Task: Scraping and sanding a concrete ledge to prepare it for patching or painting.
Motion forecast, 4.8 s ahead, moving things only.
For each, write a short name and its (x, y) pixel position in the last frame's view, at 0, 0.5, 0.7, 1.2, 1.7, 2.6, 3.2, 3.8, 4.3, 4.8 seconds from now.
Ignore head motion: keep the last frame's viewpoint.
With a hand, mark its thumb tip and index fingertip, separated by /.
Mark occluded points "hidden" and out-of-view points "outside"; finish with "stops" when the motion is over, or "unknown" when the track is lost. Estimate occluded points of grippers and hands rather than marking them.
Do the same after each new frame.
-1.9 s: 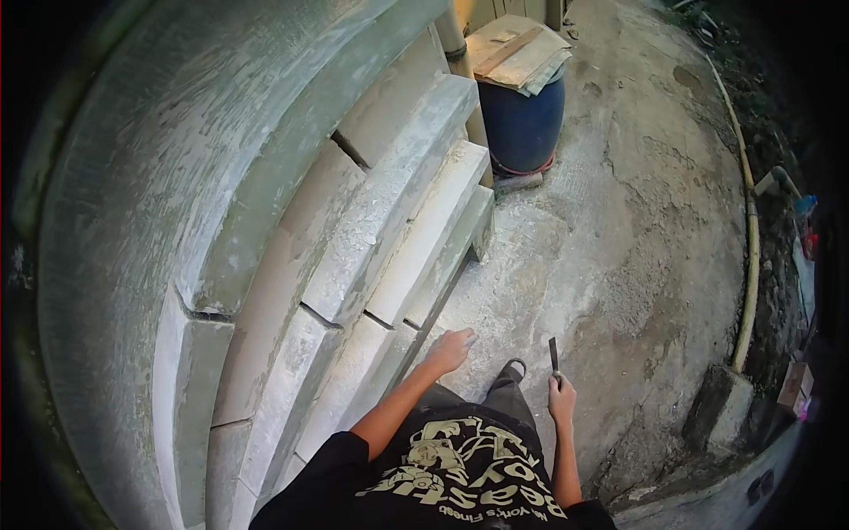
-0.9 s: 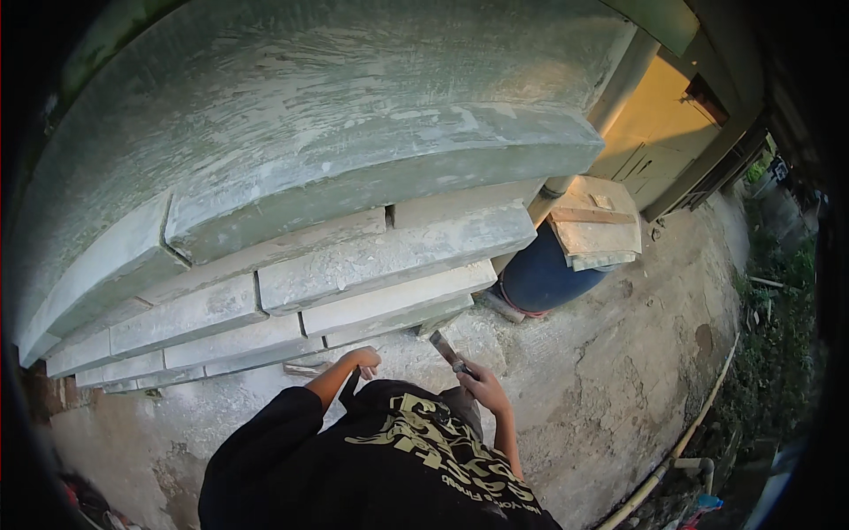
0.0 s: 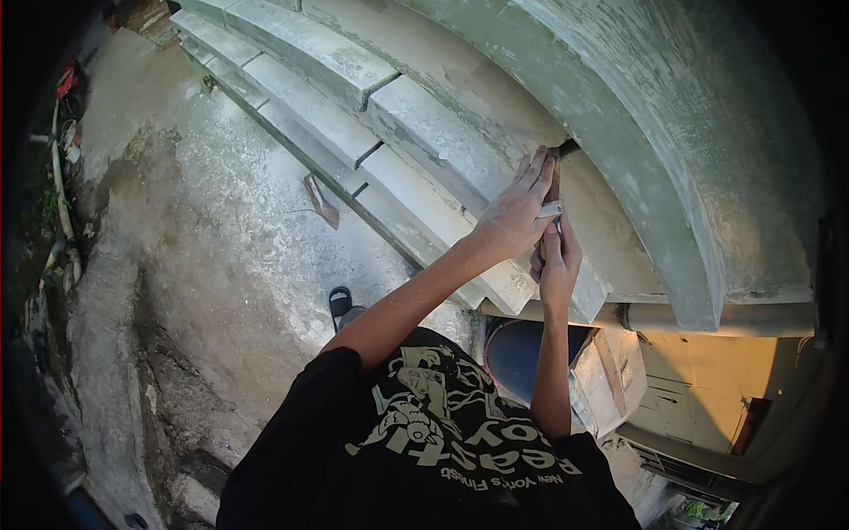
rusty scraper with black and yellow handle: (552, 205) (557, 204) (558, 200) (559, 173) (572, 187) (574, 181) (565, 154) (564, 144) (551, 128) (550, 126)
small light grey tube: (549, 209) (553, 205) (554, 206) (560, 178) (574, 201) (578, 192) (572, 165) (563, 153) (555, 141) (552, 138)
left hand: (557, 208)/(543, 157) (560, 207)/(548, 151) (561, 207)/(547, 150) (566, 183)/(546, 128) (575, 200)/(558, 142) (585, 189)/(552, 126) (583, 176)/(546, 118) unknown
right hand: (549, 225)/(552, 205) (553, 217)/(553, 196) (555, 216)/(555, 196) (557, 197)/(548, 179) (570, 203)/(557, 196) (578, 187)/(562, 193) (574, 173)/(557, 181) (570, 164)/(556, 163) (560, 150)/(547, 144) (557, 143)/(546, 141)

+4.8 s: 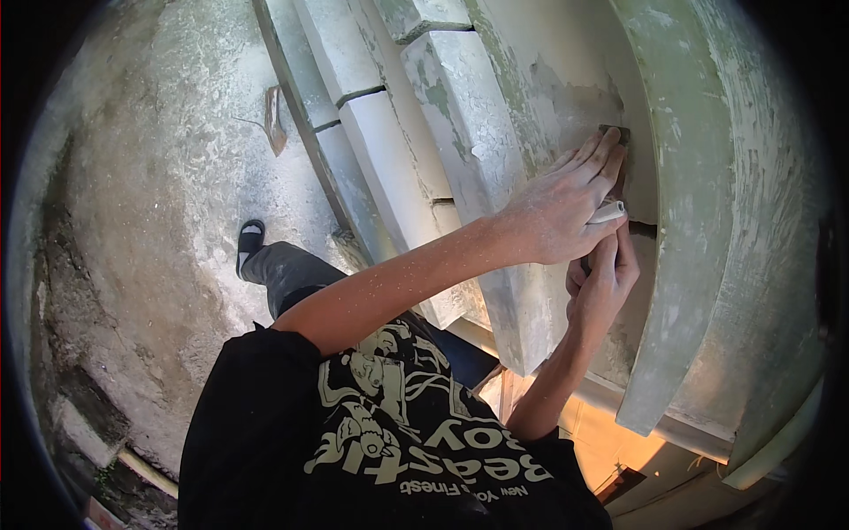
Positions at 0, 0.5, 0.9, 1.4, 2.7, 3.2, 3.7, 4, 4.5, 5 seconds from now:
rusty scraper with black and yellow handle: (613, 199) (614, 195) (615, 177) (613, 171) (561, 225) (553, 212) (566, 198) (564, 200) (566, 210) (561, 216)
small light grey tube: (608, 212) (613, 210) (613, 191) (609, 187) (559, 196) (565, 209) (581, 209) (578, 211) (585, 210) (589, 207)
left hand: (620, 220)/(608, 147) (625, 208)/(610, 138) (627, 200)/(609, 127) (623, 192)/(605, 120) (567, 195)/(561, 181) (557, 212)/(551, 196) (552, 205)/(568, 188) (562, 206)/(577, 189) (562, 209)/(572, 191) (575, 212)/(568, 200)
right hand: (612, 222)/(594, 207) (614, 212)/(600, 192) (619, 206)/(602, 191) (615, 190)/(594, 178) (552, 245)/(561, 221) (527, 220)/(529, 204) (524, 201)/(531, 184) (521, 207)/(533, 188) (527, 211)/(536, 191) (539, 231)/(538, 212)

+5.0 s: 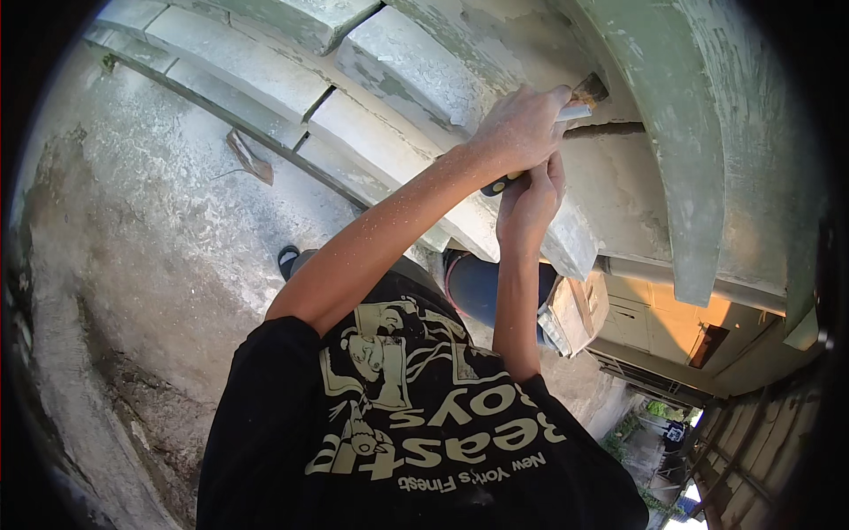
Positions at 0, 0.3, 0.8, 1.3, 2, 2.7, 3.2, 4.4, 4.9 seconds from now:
rusty scraper with black and yellow handle: (550, 132) (572, 194) (586, 180) (593, 190) (602, 179) (600, 182) (605, 180) (605, 173) (607, 171)
small light grey tube: (573, 113) (573, 177) (593, 195) (600, 194) (609, 192) (598, 199) (610, 196) stops
left hand: (563, 124)/(550, 113) (573, 169)/(566, 138) (598, 194)/(592, 130) unknown
right hand: (537, 155)/(529, 138) (569, 211)/(562, 193) (575, 204)/(566, 193) (582, 211)/(576, 206) (592, 197)/(583, 192) (587, 199)/(578, 181) (590, 198)/(592, 172) (605, 185)/(596, 167) (602, 187)/(606, 158)

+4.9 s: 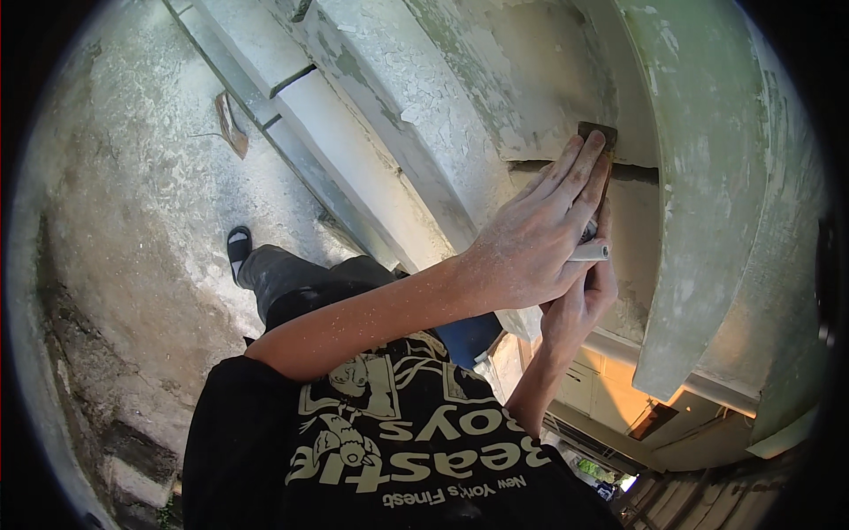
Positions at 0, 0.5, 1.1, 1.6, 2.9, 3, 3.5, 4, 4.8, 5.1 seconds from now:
rusty scraper with black and yellow handle: (590, 225) (595, 202) (607, 166) (605, 153) (607, 123) (597, 85) (599, 171) (603, 126) (461, 190) (357, 274)
small light grey tube: (589, 252) (596, 227) (614, 185) (613, 169) (612, 141) (609, 97) (599, 193) (610, 147) (420, 190) (237, 220)
left hand: (597, 252)/(595, 159) (607, 230)/(599, 132) (619, 199)/(599, 107) (618, 185)/(596, 95) (625, 143)/(594, 64) (619, 111)/(584, 34) (610, 198)/(596, 100) (619, 148)/(598, 58) (455, 173)/(447, 113) (245, 210)/(246, 218)
right hand: (580, 243)/(593, 210) (589, 220)/(583, 191) (596, 193)/(578, 187) (596, 185)/(576, 184) (601, 133)/(586, 119) (592, 119)/(576, 102) (597, 185)/(595, 152) (596, 152)/(577, 156) (456, 226)/(470, 178) (363, 295)/(365, 263)

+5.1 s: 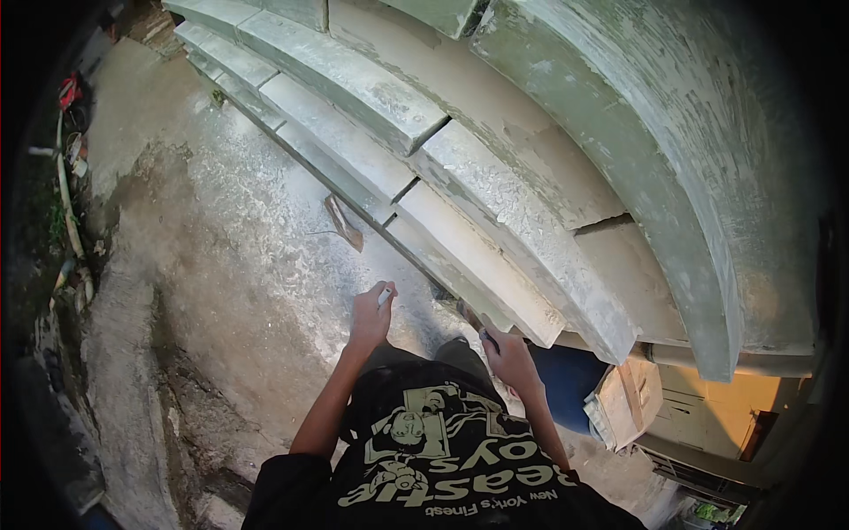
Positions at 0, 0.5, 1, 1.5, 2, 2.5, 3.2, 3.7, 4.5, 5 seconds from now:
rusty scraper with black and yellow handle: (479, 327) (438, 358) (459, 426) (420, 373) (398, 328) (512, 260) (561, 230) (558, 221) stops
small light grey tube: (385, 295) (379, 298) (273, 391) (291, 292) (354, 280) (490, 264) (547, 234) (552, 220) (557, 225) (552, 217)
left hand: (392, 288)/(390, 294) (380, 300)/(378, 297) (275, 394)/(274, 397) (294, 294)/(292, 300) (356, 284)/(366, 277) (493, 270)/(511, 204) (556, 245)/(540, 176) (555, 234)/(536, 169) (554, 243)/(537, 179) (547, 238)/(530, 177)
right hand: (485, 342)/(484, 319) (441, 370)/(438, 349) (452, 418)/(454, 427) (416, 380)/(414, 378) (389, 349)/(402, 327) (495, 291)/(515, 253) (565, 254)/(557, 218) (562, 238)/(554, 206) (561, 244)/(554, 215) (555, 244)/(547, 217)

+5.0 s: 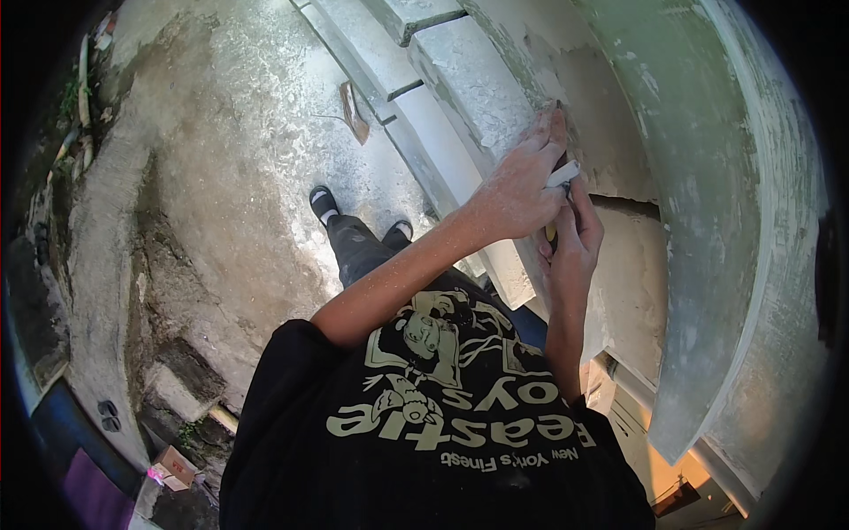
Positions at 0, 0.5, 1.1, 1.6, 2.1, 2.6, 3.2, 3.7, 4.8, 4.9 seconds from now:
rusty scraper with black and yellow handle: (561, 179) (559, 178) (559, 189) (557, 186) (570, 199) (565, 186) (557, 176) (561, 168) (564, 191) (561, 189)
small light grey tube: (562, 174) (559, 174) (552, 183) (549, 176) (559, 196) (556, 194) (553, 170) (556, 158) (561, 199) (559, 196)
left hand: (547, 195)/(553, 116) (547, 196)/(554, 111) (540, 200)/(553, 117) (539, 192)/(555, 120) (553, 209)/(568, 132) (547, 195)/(564, 112) (541, 193)/(558, 115) (549, 178)/(554, 93) (549, 209)/(556, 127) (548, 210)/(555, 129)
right hand: (555, 207)/(558, 172) (555, 201)/(561, 167) (553, 213)/(559, 179) (551, 193)/(560, 157) (566, 215)/(572, 182) (560, 203)/(568, 168) (548, 194)/(555, 160) (554, 189)/(560, 157) (555, 212)/(560, 182) (553, 214)/(557, 186)

